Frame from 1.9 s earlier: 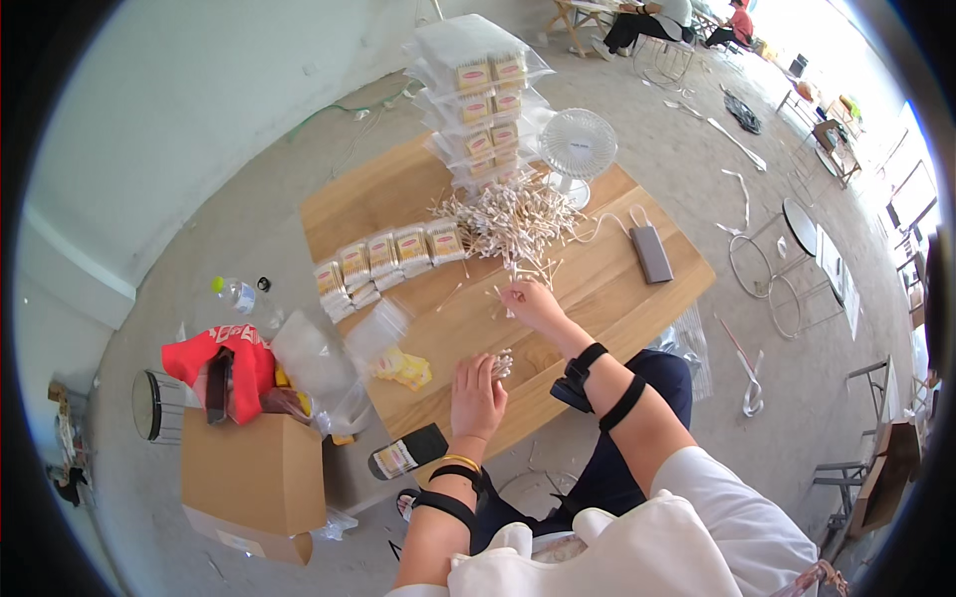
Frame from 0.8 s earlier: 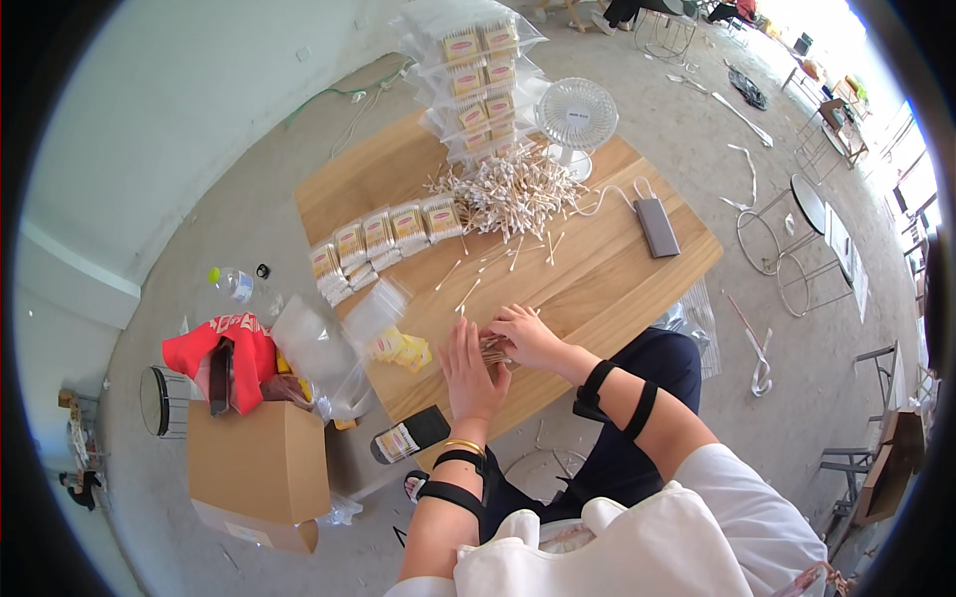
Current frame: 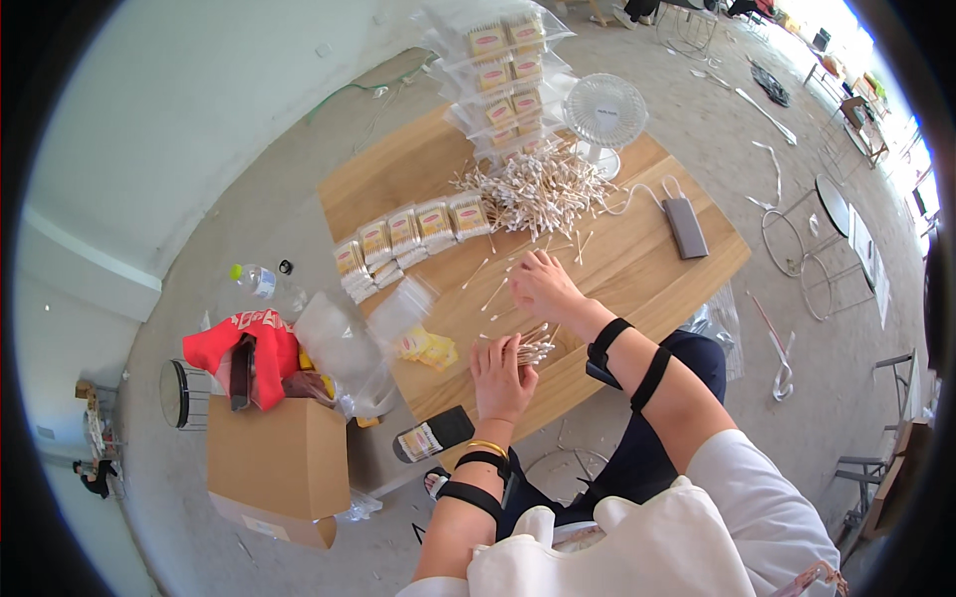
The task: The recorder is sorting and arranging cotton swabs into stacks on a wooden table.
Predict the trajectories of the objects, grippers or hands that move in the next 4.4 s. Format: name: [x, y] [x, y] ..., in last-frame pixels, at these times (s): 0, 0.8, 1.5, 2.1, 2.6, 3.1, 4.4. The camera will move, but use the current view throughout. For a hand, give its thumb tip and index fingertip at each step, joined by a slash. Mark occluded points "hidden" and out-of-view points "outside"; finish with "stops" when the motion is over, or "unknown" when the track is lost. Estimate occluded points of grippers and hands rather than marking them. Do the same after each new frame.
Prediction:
bunch of cotton swabs: [533, 348] [533, 343] [516, 356] [516, 351] [505, 326] [509, 346] [504, 319]
left hand: [527, 368]/[518, 336] [523, 366]/[514, 328] [525, 365]/[506, 327] [520, 363]/[504, 328] [525, 346]/[491, 295] [527, 376]/[501, 331] [524, 358]/[499, 312]
right hand: [515, 296]/[509, 284] [572, 326]/[567, 321] [515, 327]/[508, 322] [556, 322]/[557, 301] [555, 322]/[556, 299] [552, 323]/[554, 301] [545, 320]/[551, 302]

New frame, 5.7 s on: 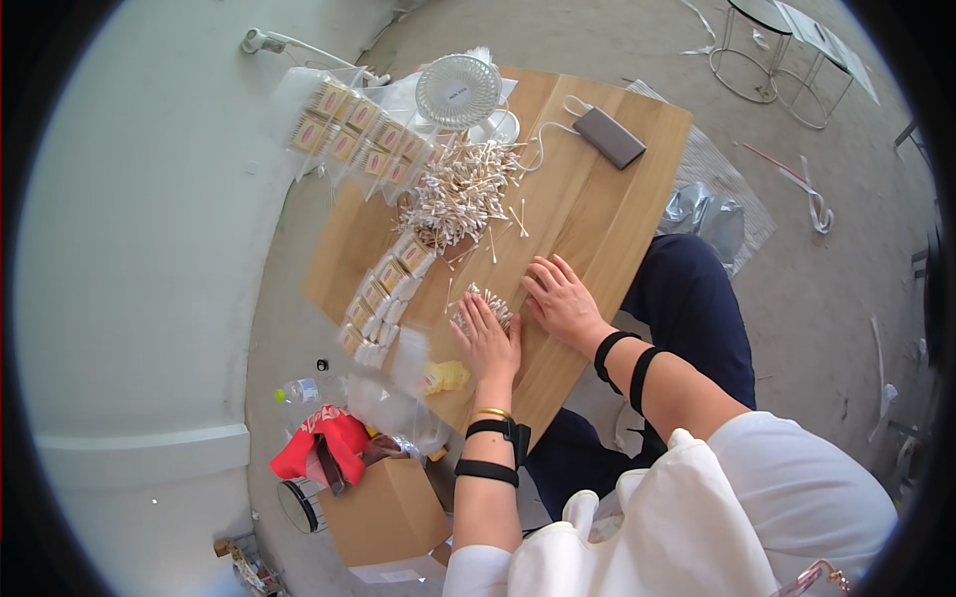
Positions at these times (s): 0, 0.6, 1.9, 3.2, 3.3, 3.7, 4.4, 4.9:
bunch of cotton swabs: [487, 309] [501, 327] [510, 342] [512, 330] [506, 329] [512, 340] [514, 344] [503, 331]
left hand: [515, 317]/[472, 297] [548, 354]/[502, 330] [513, 345]/[499, 338] [542, 335]/[484, 319] [537, 336]/[479, 320] [562, 354]/[505, 339] [564, 359]/[509, 343] [526, 330]/[473, 320]

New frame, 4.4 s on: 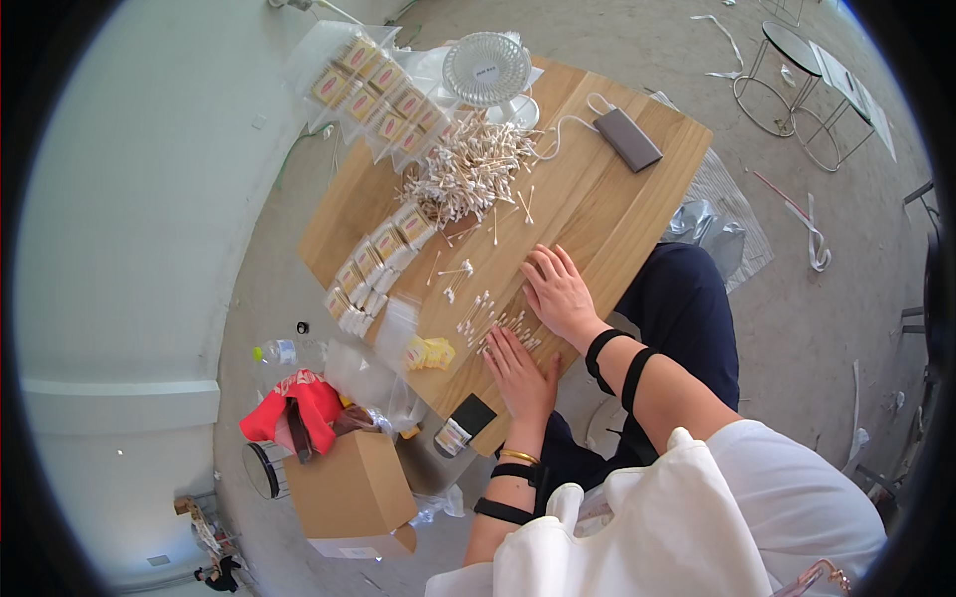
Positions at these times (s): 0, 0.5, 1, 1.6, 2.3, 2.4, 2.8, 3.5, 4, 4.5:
bunch of cotton swabs: [505, 328] [496, 314] [507, 320] [489, 323] [506, 312] [507, 309] [500, 307] [500, 316] stops
left hand: [553, 350]/[500, 326] [519, 316]/[466, 299] [532, 328]/[481, 306] [492, 328]/[456, 311] [547, 318]/[489, 299] [548, 317]/[489, 298] [540, 312]/[484, 295] [525, 354]/[476, 317] [539, 341]/[492, 312] [499, 329]/[465, 315]
right hand: [528, 286]/[525, 265] [529, 288]/[525, 265] [532, 286]/[527, 265] [493, 313]/[480, 304] unknown

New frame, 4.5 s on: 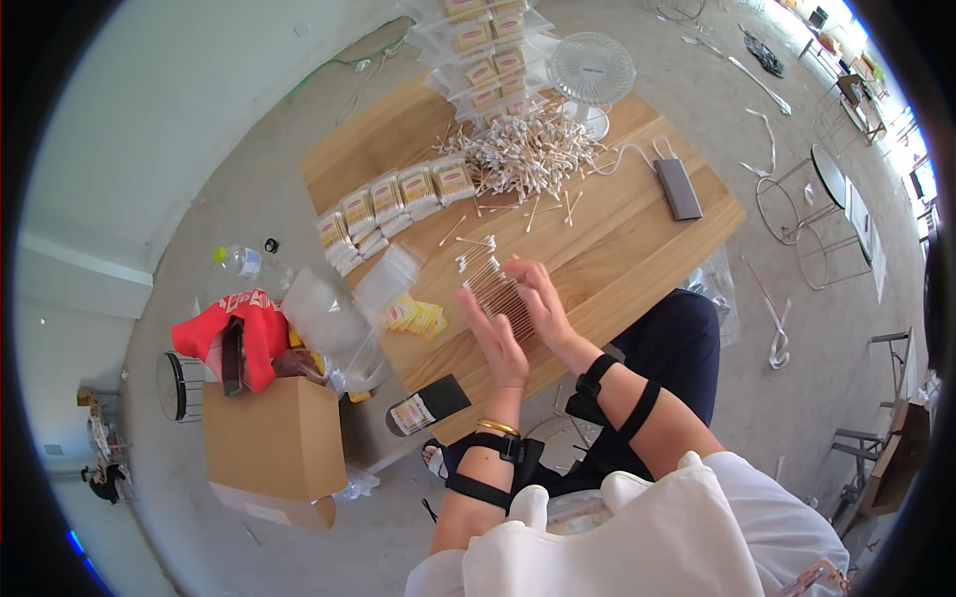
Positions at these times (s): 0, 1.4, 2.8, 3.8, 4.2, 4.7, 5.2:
bunch of cotton swabs: [503, 306] [510, 312] [508, 306] [512, 329] stops
left hand: [501, 315]/[465, 289] [507, 284]/[471, 254] [460, 293]/[433, 270] [525, 354]/[498, 317] [534, 350]/[504, 313] unknown
right hand: [521, 286]/[505, 268] [485, 235]/[485, 233] [522, 256]/[506, 238] [526, 317]/[511, 303] [526, 321]/[513, 310] [522, 313]/[515, 307] [531, 307]/[522, 292]

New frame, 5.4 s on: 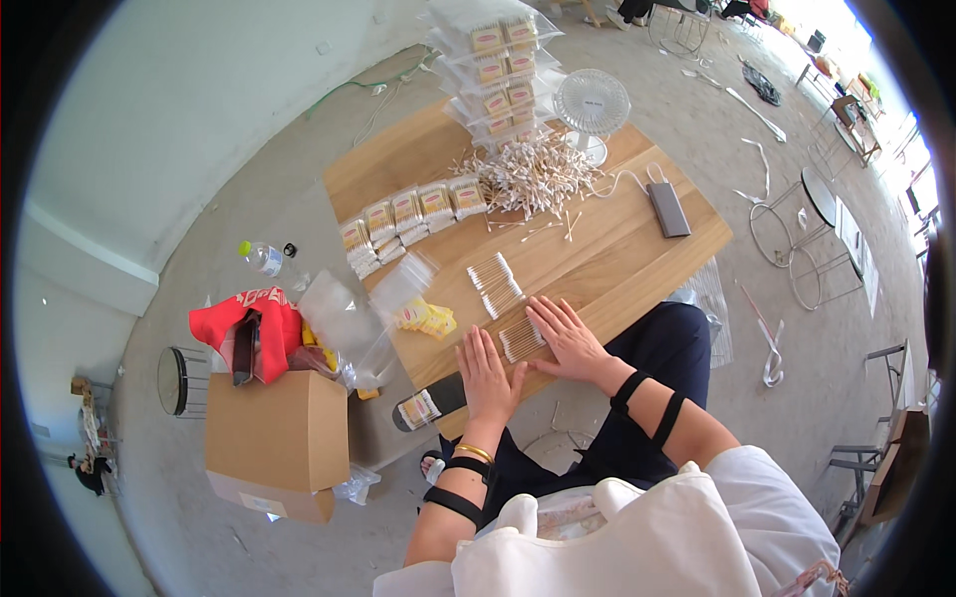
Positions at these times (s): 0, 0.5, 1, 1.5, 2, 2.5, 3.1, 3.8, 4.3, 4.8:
bunch of cotton swabs: [518, 337] [510, 344] [510, 344] [509, 345] [509, 347] [509, 347] [515, 350] [516, 349] [463, 381] [451, 389]
left hand: [524, 361]/[482, 330] [522, 361]/[479, 332] [512, 395]/[497, 361] [514, 391]/[497, 356] [515, 386]/[495, 349] [517, 383]/[494, 344] [529, 370]/[496, 333] [524, 354]/[493, 324] [379, 405]/[378, 401] [396, 383]/[413, 395]

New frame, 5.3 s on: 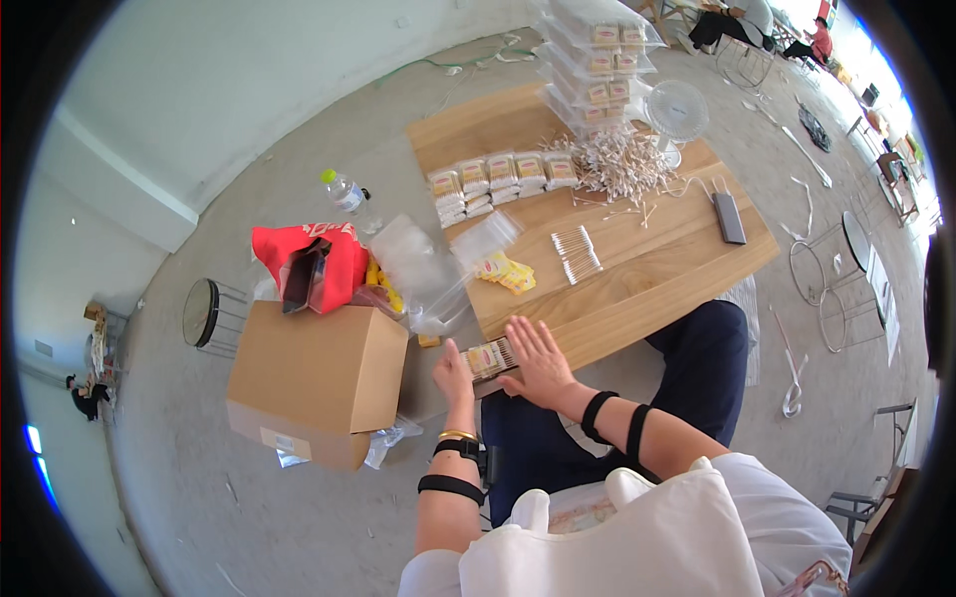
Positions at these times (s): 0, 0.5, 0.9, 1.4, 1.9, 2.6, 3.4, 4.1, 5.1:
row of cotton swabs: [577, 254] [577, 254] [575, 253] [572, 256] [586, 293] [593, 299] [593, 291] [586, 292] [584, 296]
left hand: [449, 338]/[462, 357] [436, 344]/[443, 355] [526, 325]/[509, 302] [577, 292]/[562, 258] [588, 312]/[568, 272] [588, 318]/[575, 281] [590, 320]/[578, 282] [586, 314]/[552, 278] [577, 350]/[561, 315]
right hand: [499, 379]/[513, 324] [491, 381]/[494, 333] [586, 271]/[582, 262] [576, 266]/[567, 253] [578, 281]/[573, 273] [575, 260]/[570, 256] [586, 257]/[586, 255] [584, 317]/[592, 273] [579, 317]/[586, 274]

